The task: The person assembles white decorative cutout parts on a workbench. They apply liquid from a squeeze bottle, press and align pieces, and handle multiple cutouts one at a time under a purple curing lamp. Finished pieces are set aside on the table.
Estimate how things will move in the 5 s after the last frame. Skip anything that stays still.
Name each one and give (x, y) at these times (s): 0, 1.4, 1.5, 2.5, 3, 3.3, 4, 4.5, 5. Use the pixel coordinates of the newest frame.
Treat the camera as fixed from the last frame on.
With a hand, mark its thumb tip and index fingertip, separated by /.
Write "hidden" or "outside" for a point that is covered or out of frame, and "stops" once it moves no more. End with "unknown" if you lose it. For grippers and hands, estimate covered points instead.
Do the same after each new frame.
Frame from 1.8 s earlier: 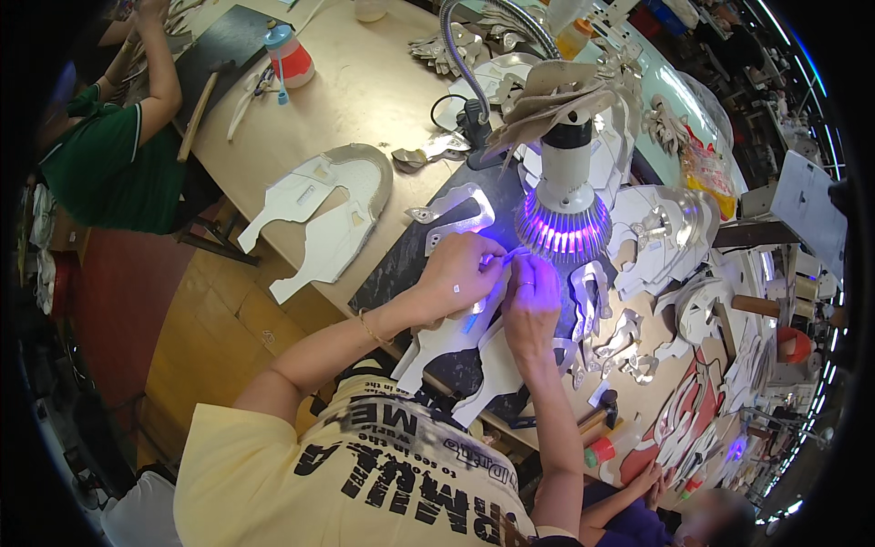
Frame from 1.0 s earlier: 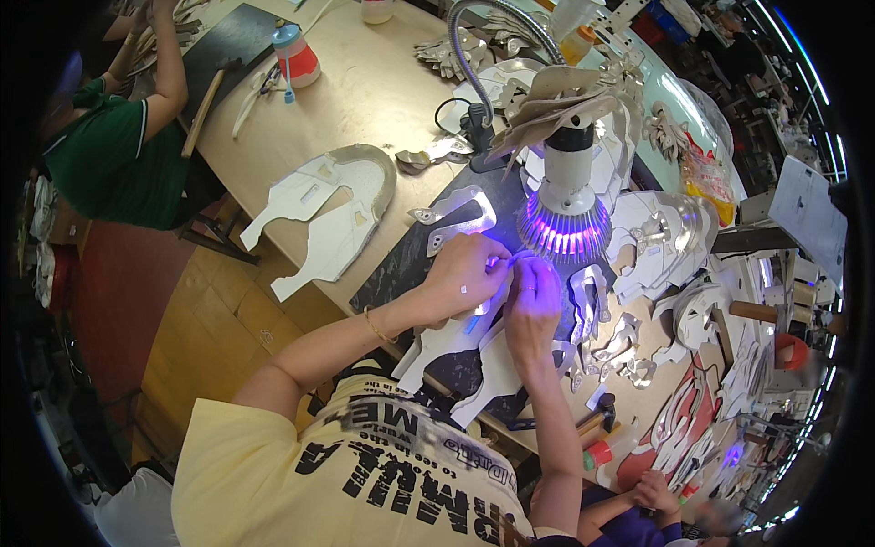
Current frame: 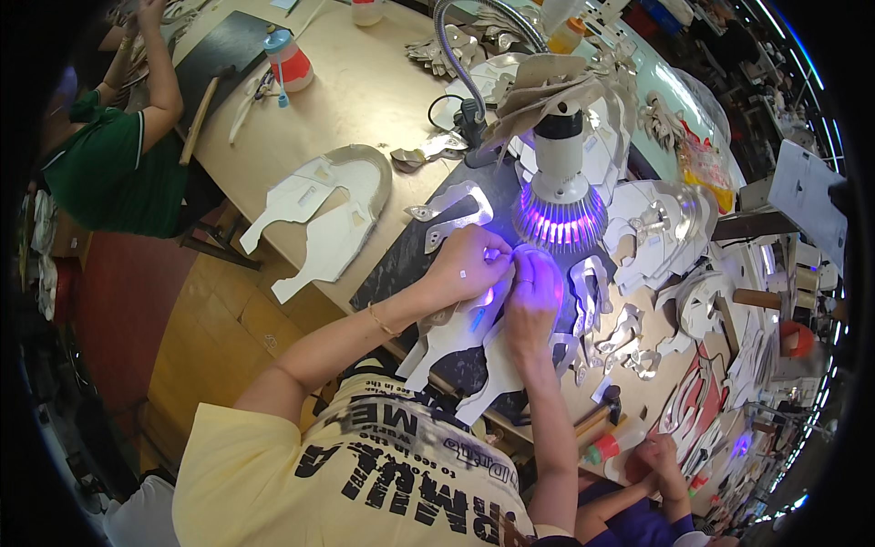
stack of white shoe-upper cutouts: (492, 312) (494, 311) (495, 310) (495, 309) (509, 308) (502, 310) stops
silver U-shaped trim piece: hidden hidden hidden hidden hidden (400, 300) (457, 335) (442, 332) (538, 323)
silver U-shaped trim piece: hidden hidden hidden hidden hidden hidden (434, 363) (398, 328) (455, 374)
silver U-shaped trim piece: hidden hidden hidden hidden hidden hidden (435, 365) (402, 328) (458, 378)
left hand: (507, 259)/(504, 253) (500, 259)/(501, 255) (499, 258)/(500, 255) (500, 259)/(498, 244) (481, 256)/(484, 234) (453, 269)/(452, 270) (468, 322)/(478, 306) (423, 293)/(428, 273) (435, 390)/(448, 368)
right hand: (512, 272)/(521, 250) (522, 257)/(528, 257) (529, 257)/(534, 257) (521, 262)/(527, 262) (430, 340)/(431, 314) (496, 329)/(518, 336) (457, 355)/(471, 323) (466, 352)/(463, 333) (555, 335)/(552, 325)

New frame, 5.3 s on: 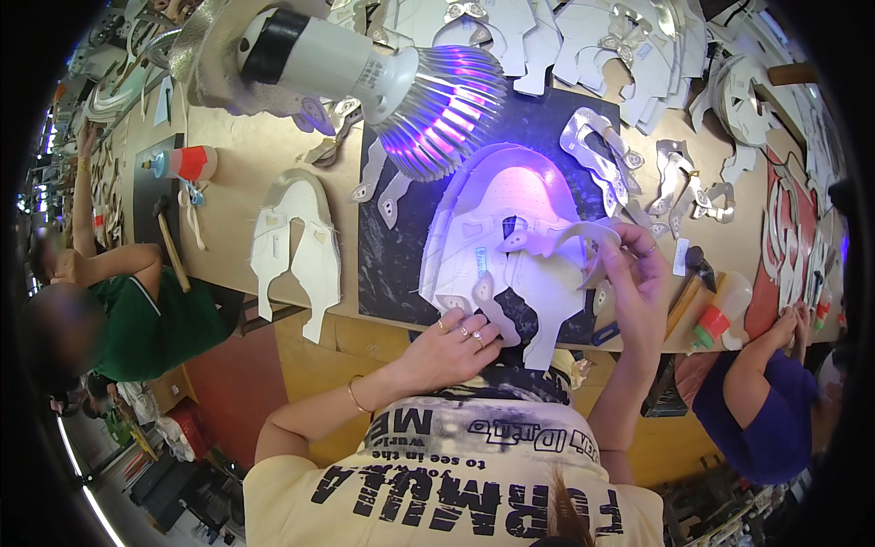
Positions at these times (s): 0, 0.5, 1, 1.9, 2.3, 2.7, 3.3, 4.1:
stack of white shoe-upper cutouts: (503, 239) (501, 240) (721, 270) (621, 91) stops
silver U-shaped trim piece: (585, 232) (576, 208) (589, 179) (609, 126) (609, 126) (609, 126) hidden hidden
silver U-shaped trim piece: (498, 317) (483, 333) (324, 229) (521, 287) (391, 214) (406, 173) (362, 207) (362, 207)
silver U-shaped trim piece: (502, 324) (488, 336) (325, 222) (512, 284) (371, 203) (411, 188) (424, 296) (494, 207)
squeeze bottle with red band: (723, 310) (723, 310) (723, 310) (723, 310) (720, 304) (722, 293) (589, 194) (588, 185)
left hand: (486, 355)/(497, 338) (481, 367)/(470, 355) (346, 248)/(351, 246) (501, 310)/(512, 278) (404, 229)/(387, 222) (441, 192)/(413, 211) (442, 285)/(414, 233) (476, 226)/(474, 210)
right hand: (604, 244)/(604, 228) (559, 221)/(571, 204) (774, 240)/(779, 220) (534, 309)/(552, 267) (715, 289)/(741, 298) (708, 295)/(731, 250) (544, 195)/(608, 166) (568, 172)/(602, 156)

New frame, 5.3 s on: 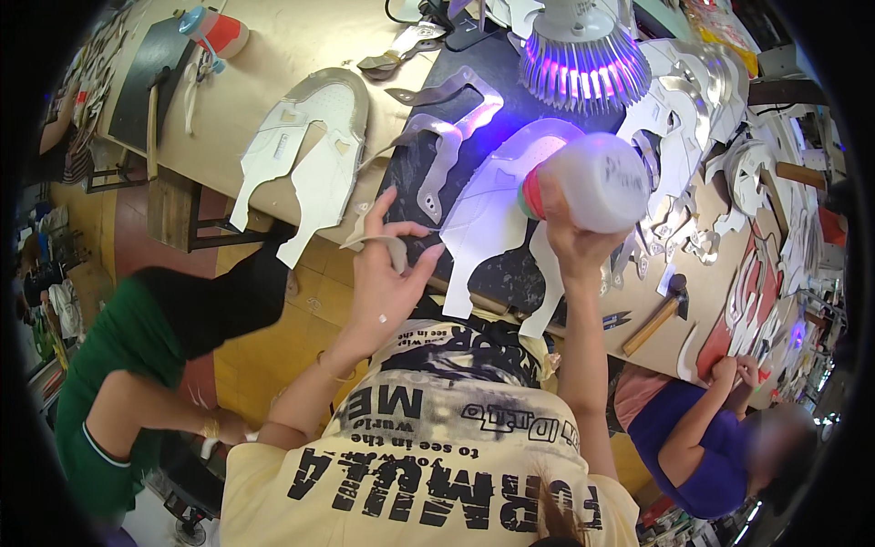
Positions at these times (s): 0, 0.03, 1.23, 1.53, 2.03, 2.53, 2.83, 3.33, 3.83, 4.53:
white shoe-upper cutout: (509, 205) (509, 205) (515, 191) (516, 193) (512, 193) (532, 191) stops
silver U-shaped trim piece: (390, 246) (394, 242) (422, 157) (423, 156) (423, 156) (352, 211) (370, 249) (365, 241) (365, 244) (458, 242)
squeeze bottle with red band: (588, 185) (588, 179) (603, 181) (597, 184) (585, 193) (680, 222) (646, 177) (611, 209) (598, 229) (671, 295)
left hand: (428, 248)/(394, 201) (436, 249)/(399, 200) (458, 187)/(446, 161) (459, 187)/(450, 162) (459, 187)/(449, 160) (413, 185)/(376, 138) (431, 229)/(405, 185) (414, 214)/(380, 170) (422, 214)/(402, 174) (485, 305)/(435, 298)
right hand: (532, 179)/(600, 149) (532, 182)/(597, 151) (553, 184)/(593, 162) (555, 184)/(591, 165) (536, 194)/(578, 176) (674, 211)/(690, 206) (584, 171)/(651, 160) (539, 216)/(622, 193) (529, 228)/(597, 203) (666, 276)/(690, 288)

